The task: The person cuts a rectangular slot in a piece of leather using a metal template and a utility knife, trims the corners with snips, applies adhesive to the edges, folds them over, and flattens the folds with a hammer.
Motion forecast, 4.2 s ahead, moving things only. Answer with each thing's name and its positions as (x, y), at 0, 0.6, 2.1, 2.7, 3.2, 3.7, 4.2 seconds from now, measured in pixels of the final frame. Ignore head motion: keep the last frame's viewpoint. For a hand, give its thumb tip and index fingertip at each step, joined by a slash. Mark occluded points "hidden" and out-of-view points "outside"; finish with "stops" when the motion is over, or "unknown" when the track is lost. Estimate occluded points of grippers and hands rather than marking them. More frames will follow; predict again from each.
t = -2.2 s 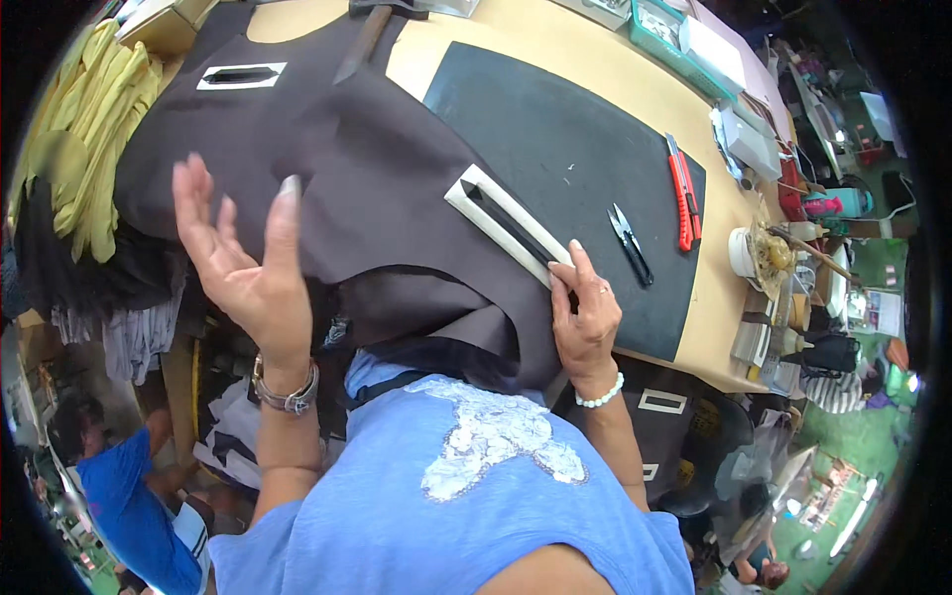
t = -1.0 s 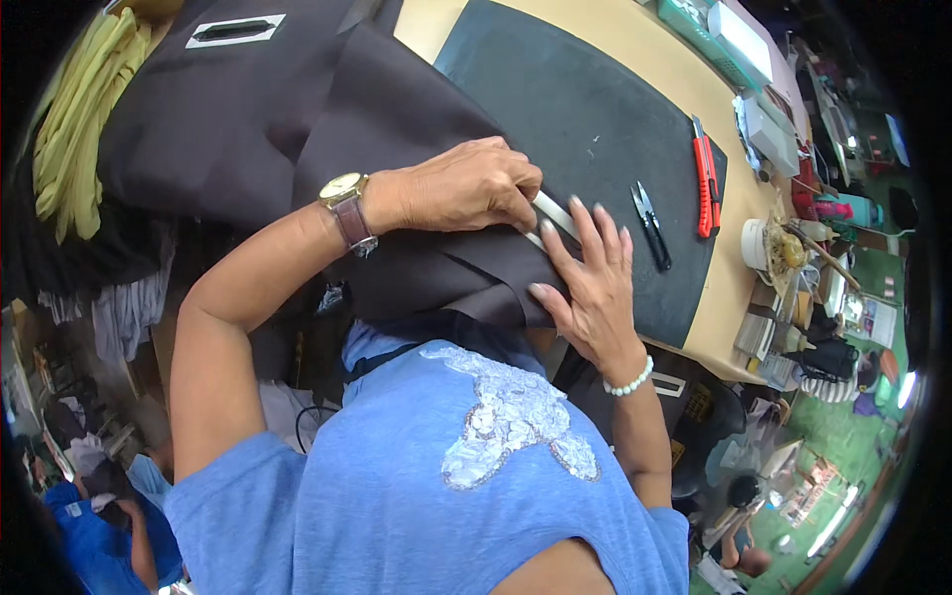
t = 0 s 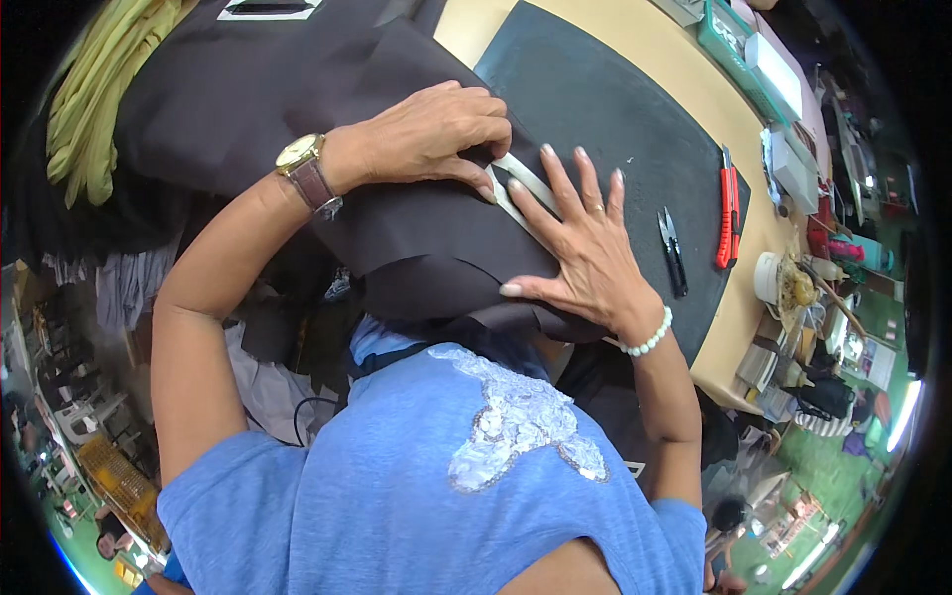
dark brown panel with white-framed slots: (416, 208) (410, 218) (535, 96) (540, 94) (546, 100) (550, 97) (515, 89)
left hand: (485, 190)/(489, 153) (480, 192)/(491, 149) (417, 113)/(445, 95) (558, 187)/(546, 178) (561, 202)/(560, 183) (549, 204)/(558, 191) (557, 208)/(557, 197)
right hand: (501, 293)/(513, 188) (500, 312)/(503, 215) (686, 257)/(730, 245) (598, 217)/(604, 195) (601, 212)/(603, 180) (621, 213)/(613, 187) (617, 224)/(594, 197)

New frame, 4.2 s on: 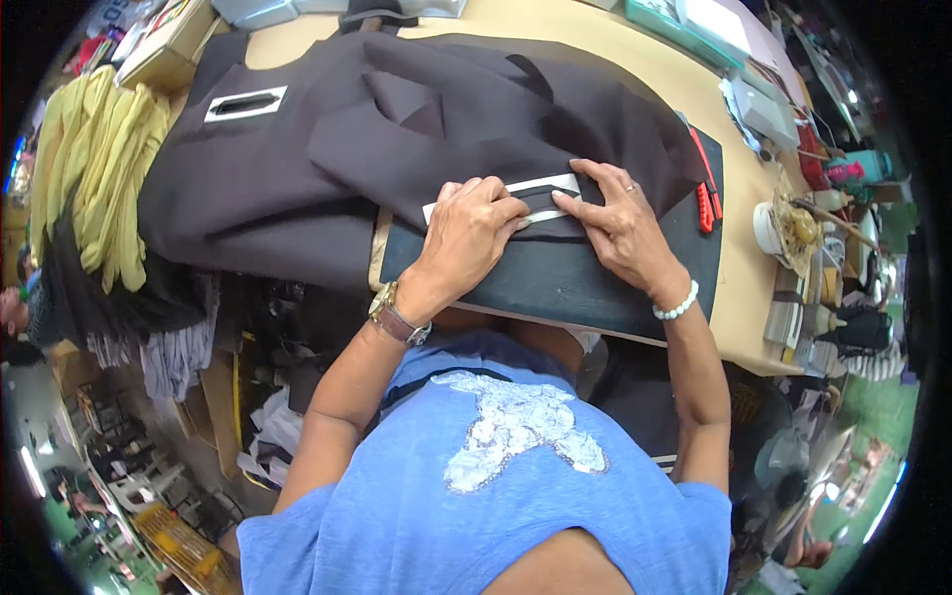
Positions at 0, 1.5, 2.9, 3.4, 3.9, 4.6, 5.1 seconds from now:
dark brown panel with white-framed slots: (461, 126) (418, 150) (397, 159) (374, 144) (222, 240) (194, 339) (293, 200)
left hand: (523, 222)/(521, 211) (494, 233)/(487, 224) (454, 269)/(428, 227) (354, 169)/(333, 154) (130, 397)/(122, 395) (40, 255)/(38, 257) (168, 86)/(169, 82)
right hand: (588, 220)/(556, 202) (515, 213)/(524, 124) (476, 238)/(464, 142) (482, 165)/(472, 130) (342, 331)/(327, 308) (233, 320)/(187, 268) (364, 87)/(361, 33)

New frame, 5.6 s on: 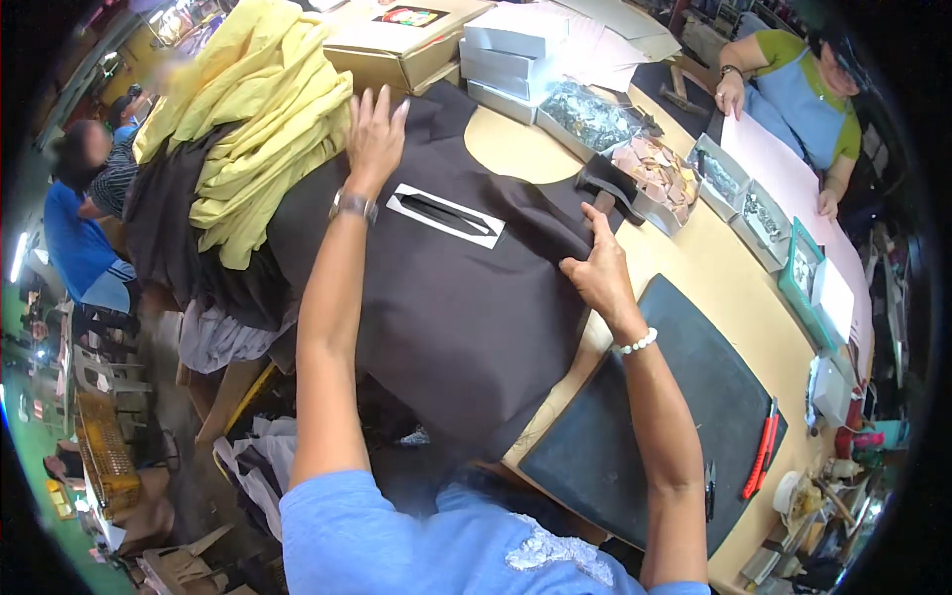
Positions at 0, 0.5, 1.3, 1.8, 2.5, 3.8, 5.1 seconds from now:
dark brown panel with white-framed slots: (454, 297) (449, 293) (437, 291) (432, 296) (442, 296) (448, 308) (442, 287)
hammer: (605, 196) (605, 196) (605, 196) (605, 196) (584, 229) (596, 234) (591, 250)
left hand: (400, 111)/(380, 93) (357, 171)/(354, 163) (373, 155)/(370, 149) (428, 151)/(397, 122) (500, 195)/(465, 161) (498, 194)/(474, 171) (515, 202)/(474, 149)
right hand: (566, 261)/(584, 208) (570, 250)/(583, 197) (567, 253)/(603, 197) (559, 254)/(607, 199) (580, 229)/(623, 204) (594, 264)/(605, 253) (579, 256)/(603, 220)

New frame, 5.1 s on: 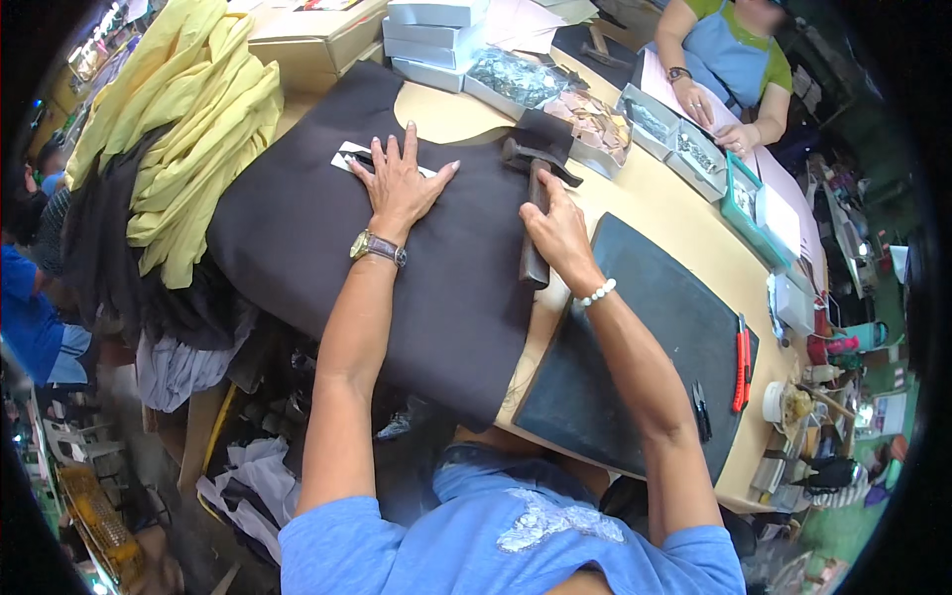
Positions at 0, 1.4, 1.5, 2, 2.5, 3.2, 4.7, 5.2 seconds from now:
dark brown panel with white-framed slots: hidden hidden hidden hidden hidden (658, 563) (668, 588) (688, 582)
hammer: (537, 201) (529, 182) stops
left hand: (454, 169)/(406, 124) (439, 155)/(396, 121) (396, 121)/(362, 101) unknown
right hand: (526, 208)/(543, 172) (453, 272)/(474, 222) (438, 324)/(453, 270) (434, 322)/(447, 269) (409, 415)/(408, 345) (634, 520)/(630, 516) (721, 592)/(720, 592) (704, 541)/(698, 542)

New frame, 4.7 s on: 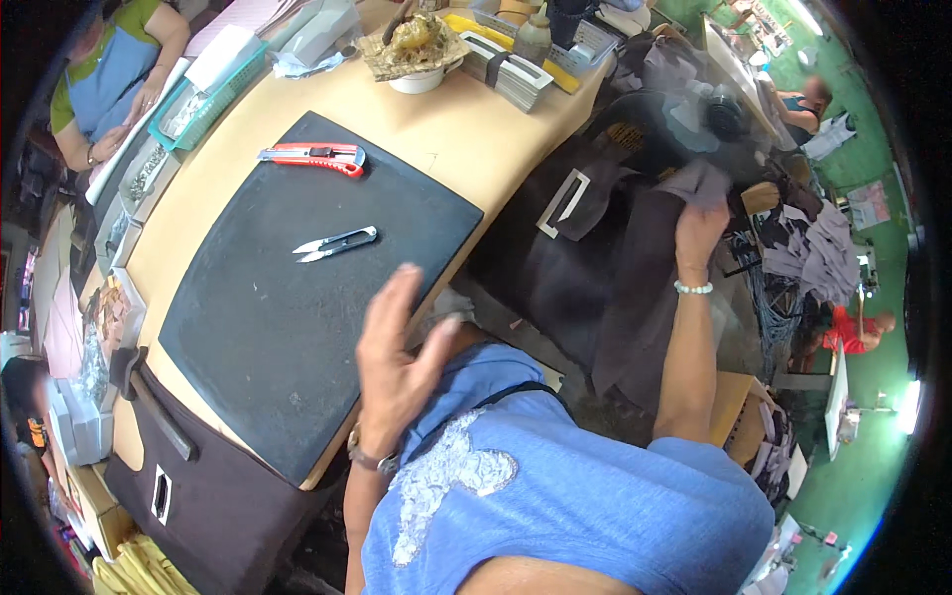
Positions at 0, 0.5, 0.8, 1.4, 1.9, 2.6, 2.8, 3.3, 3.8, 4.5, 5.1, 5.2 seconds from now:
dark brown panel with white-framed slots: (632, 283) (622, 275) (622, 271) (390, 289) (318, 335) (357, 582) outside (275, 389) (255, 437) (280, 438) (294, 370) (286, 371)
black thread snips: (336, 244) (336, 244) (336, 244) (336, 244) (336, 244) (336, 244) (336, 244) (337, 240) (337, 236) (314, 290) (348, 246) (349, 241)
left hand: (445, 328)/(412, 276) (545, 246)/(520, 214) (556, 234)/(548, 223) (224, 306)/(254, 304) (237, 499)/(240, 495) unknown
right hand: (691, 182)/(692, 182) (583, 209)/(585, 215) (593, 207)/(592, 209) (529, 96)/(514, 104) (246, 500)/(237, 472) outside (345, 592)/(311, 575) (368, 284)/(370, 240) (364, 236)/(352, 205) (344, 271)/(320, 239) (376, 241)/(357, 205) (378, 238)/(360, 203)

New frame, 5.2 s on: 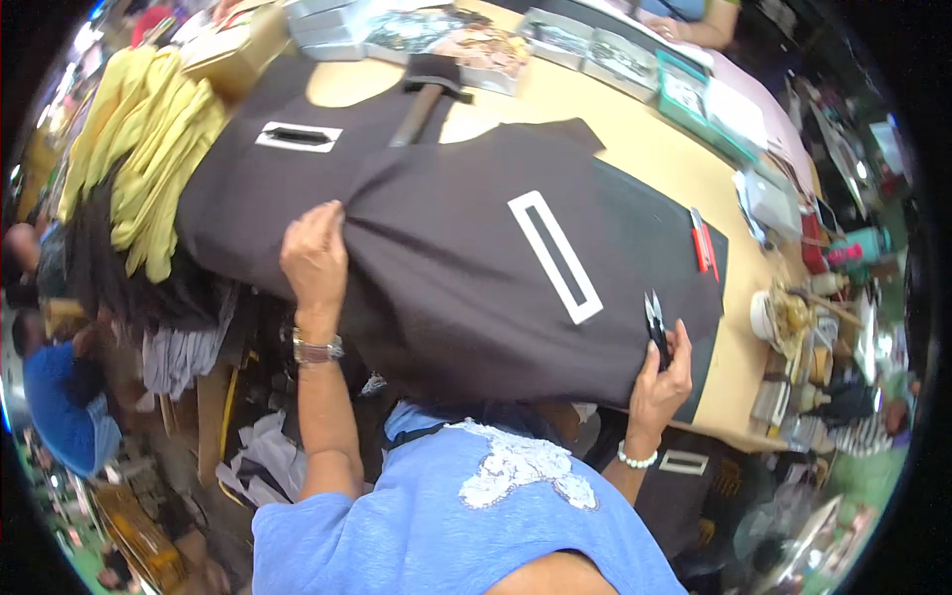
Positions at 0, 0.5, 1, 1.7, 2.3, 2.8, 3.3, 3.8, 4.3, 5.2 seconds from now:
dark brown panel with white-framed slots: (498, 275) (498, 280) (446, 272) (446, 272) (446, 272) (446, 272) (446, 272) (446, 272) (446, 272) (490, 273)
black thread snips: (656, 329) (591, 326) (669, 338) stops
red utility knife: (702, 244) (702, 244) (701, 250) (582, 261) (549, 270) (544, 261) (537, 230) (560, 270) (590, 325) (705, 241)
left hand: (337, 218)/(336, 206) (546, 347)/(548, 275) (556, 330)/(553, 261) (536, 286)/(501, 207) (538, 287)/(501, 206) (538, 288)/(504, 206) (540, 285)/(498, 202) (537, 282)/(493, 198) (536, 283)/(491, 199) (379, 231)/(371, 224)
right hand: (655, 345)/(679, 322) (585, 351)/(607, 321) (702, 277)/(722, 273) (586, 291)/(595, 240) (565, 298)/(559, 247) (567, 295)/(557, 247) (555, 240)/(537, 221) (591, 291)/(562, 258) (615, 364)/(600, 309) (706, 257)/(716, 258)

